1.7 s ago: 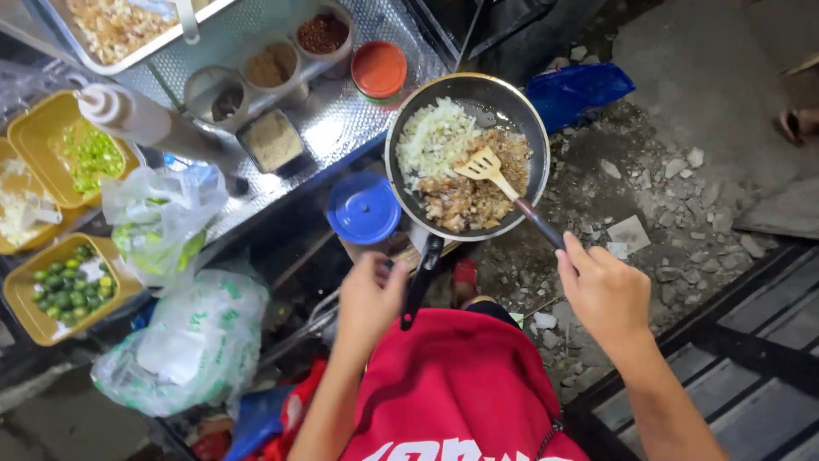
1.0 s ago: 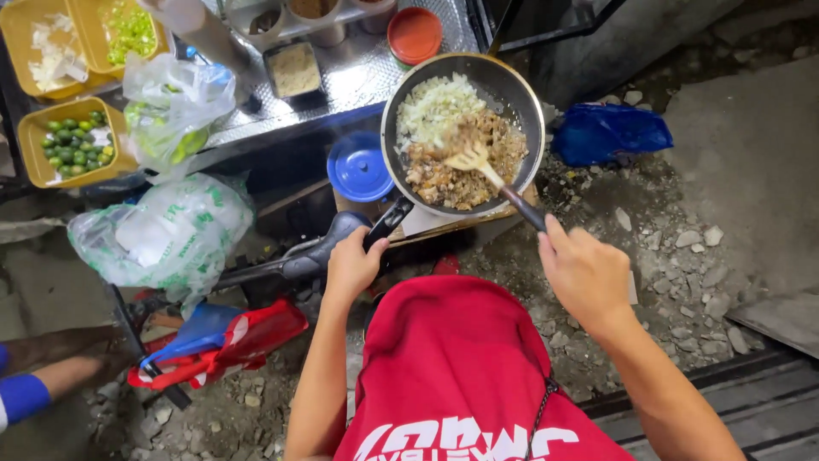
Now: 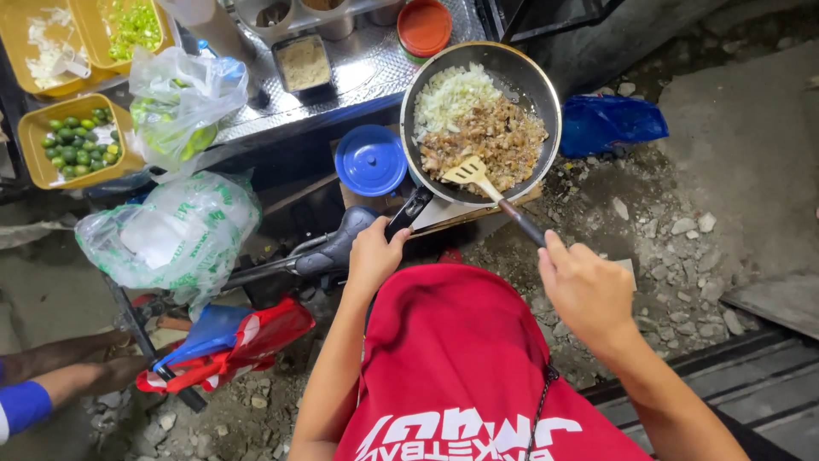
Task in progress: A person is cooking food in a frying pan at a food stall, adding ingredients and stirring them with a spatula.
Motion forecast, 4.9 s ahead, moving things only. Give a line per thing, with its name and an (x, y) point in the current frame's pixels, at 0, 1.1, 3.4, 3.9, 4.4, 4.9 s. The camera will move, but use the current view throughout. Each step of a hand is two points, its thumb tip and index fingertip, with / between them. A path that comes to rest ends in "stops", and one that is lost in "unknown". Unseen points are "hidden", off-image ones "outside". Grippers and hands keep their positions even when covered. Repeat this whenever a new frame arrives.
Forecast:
slotted spatula with dark handle: (500, 200) (525, 176) hidden hidden hidden (522, 209)
small white plastic scoop: hidden hidden outside outside outside (462, 70)
left hand: (405, 229)/(394, 225) (403, 229)/(390, 226) outside outside outside (431, 79)/(429, 93)
right hand: (544, 251)/(548, 234) (573, 235)/(578, 218) unknown

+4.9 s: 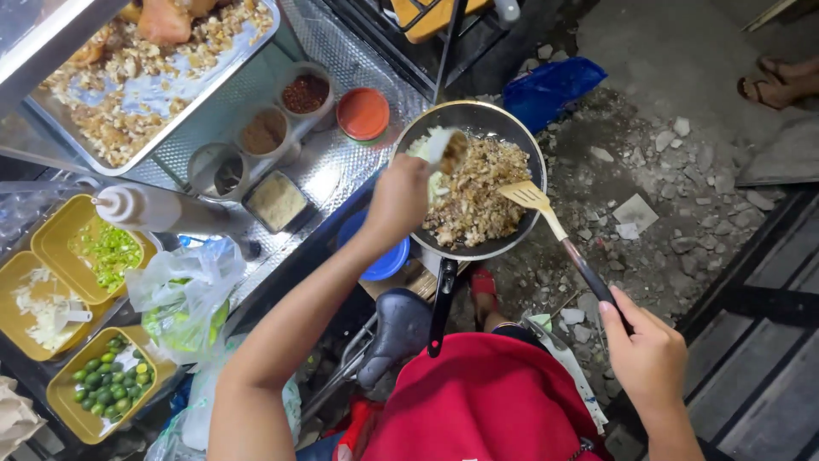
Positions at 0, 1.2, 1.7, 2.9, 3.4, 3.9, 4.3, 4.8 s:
slotted spatula with dark handle: (562, 237) (535, 203) (542, 213) (572, 205) (551, 239) (545, 247) (549, 252) (538, 246)
small white plastic scoop: (443, 149) (288, 107) (165, 86) hidden hidden hidden hidden hidden
left hand: (419, 170)/(423, 181) (283, 160)/(286, 144) (168, 106)/(164, 100) (460, 310)/(441, 308) stops
right hand: (608, 308)/(615, 288) (585, 256)/(590, 241) (603, 274)/(605, 256) (643, 228)/(636, 214) (625, 258)/(614, 241) (616, 276)/(606, 255) (620, 289)/(613, 268) (608, 282)/(601, 263)

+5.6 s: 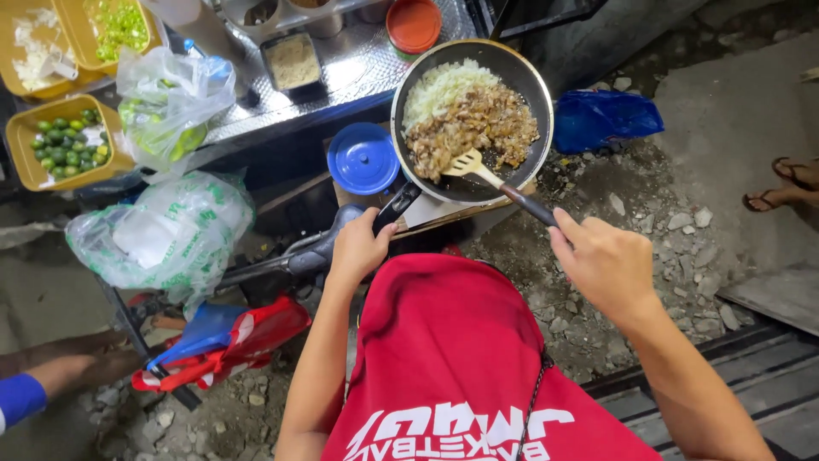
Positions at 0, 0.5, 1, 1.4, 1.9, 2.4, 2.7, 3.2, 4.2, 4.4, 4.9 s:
slotted spatula with dark handle: (500, 184) (494, 173) (486, 189) (466, 175) (526, 151) (583, 143) (597, 107) (540, 127) (466, 151) (499, 156) (522, 117)
right hand: (558, 231)/(558, 216) (543, 219)/(545, 200) (532, 235)/(536, 214) (506, 226)/(512, 205) (562, 205)/(570, 190) (658, 168)/(657, 157) (701, 77)/(689, 79) (634, 108)/(616, 104) (542, 176)/(544, 166) (567, 184)/(574, 178) (556, 167)/(573, 166)

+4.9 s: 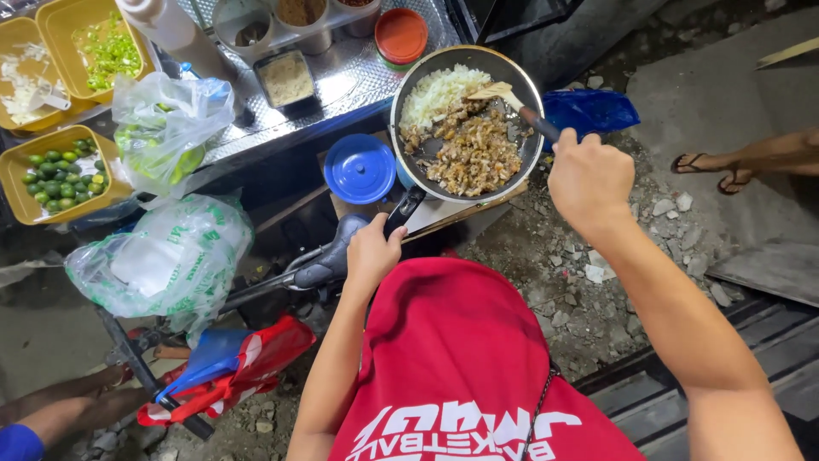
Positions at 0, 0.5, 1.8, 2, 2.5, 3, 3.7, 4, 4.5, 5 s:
slotted spatula with dark handle: (522, 110) (522, 159) (540, 178) (510, 184) (482, 178) (466, 160) (479, 165) (477, 161) (481, 125) (476, 145)
right hand: (559, 154)/(574, 152) (565, 202)/(577, 194) (594, 222)/(600, 202) (564, 221)/(565, 201) (531, 224)/(536, 206) (509, 214)/(517, 196) (525, 211)/(532, 193) (519, 204)/(529, 187) (543, 149)/(551, 153) (530, 175)/(544, 172)

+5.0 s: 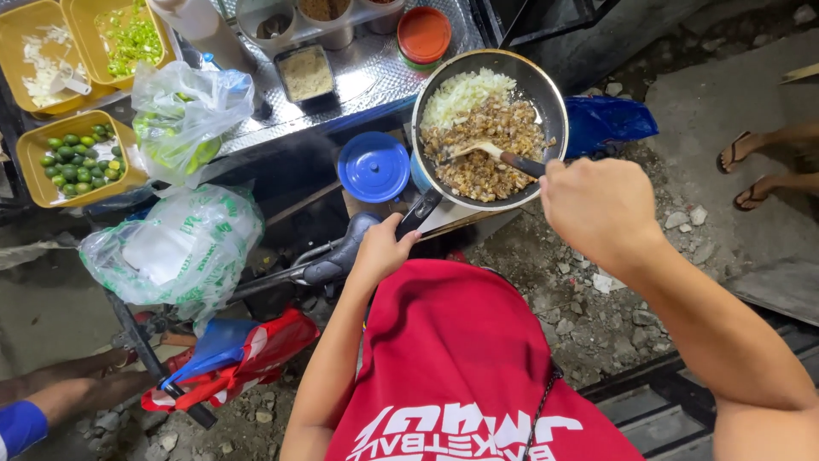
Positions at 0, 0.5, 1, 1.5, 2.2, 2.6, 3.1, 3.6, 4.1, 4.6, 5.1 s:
slotted spatula with dark handle: (500, 155) (504, 144) (508, 143) (481, 130) (478, 133) (518, 179) (585, 190) (528, 165) (567, 157) (554, 144) (602, 173)
right hand: (554, 188)/(568, 186) (562, 172)/(572, 171) (570, 165)/(587, 195) (550, 113)/(548, 126) (532, 144)/(533, 160) (573, 230)/(576, 209) (643, 237)/(646, 220) (585, 206)/(584, 188) (622, 198)/(624, 179) (598, 188)/(602, 170) (676, 193)/(674, 177)

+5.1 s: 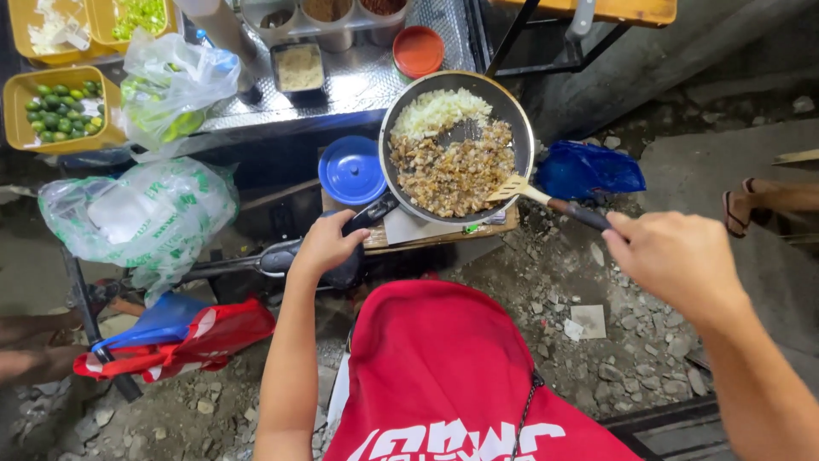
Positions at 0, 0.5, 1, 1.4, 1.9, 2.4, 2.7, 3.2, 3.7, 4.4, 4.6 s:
slotted spatula with dark handle: (548, 201) (474, 178) (478, 215) (449, 182) (464, 190) (489, 177) (504, 190) (497, 194) (504, 219) (512, 234) (505, 234)
red banknote: hidden hidden hidden hidden outside outside outside outside (307, 180) (353, 145) (338, 149)
round blue lid: (352, 170) (352, 170) (352, 170) (352, 170) (352, 170) (352, 170) (352, 170) (352, 170) (352, 170) (351, 161) (323, 165)
left hand: (367, 232)/(357, 225) (367, 231)/(360, 217) (365, 233)/(359, 219) (365, 233)/(359, 218) (370, 233)/(362, 218) (230, 227)/(232, 229) outside outside (314, 189)/(315, 199) (363, 156)/(362, 160) (344, 162)/(342, 168)
right hand: (611, 231)/(614, 217) (526, 224)/(527, 209) (525, 263)/(528, 248) (492, 234)/(497, 216) (508, 234)/(509, 228) (511, 209)/(519, 206) (522, 228)/(532, 225) (535, 250)/(543, 242) (526, 280)/(536, 275) (515, 294)/(527, 290) (508, 293)/(519, 289)

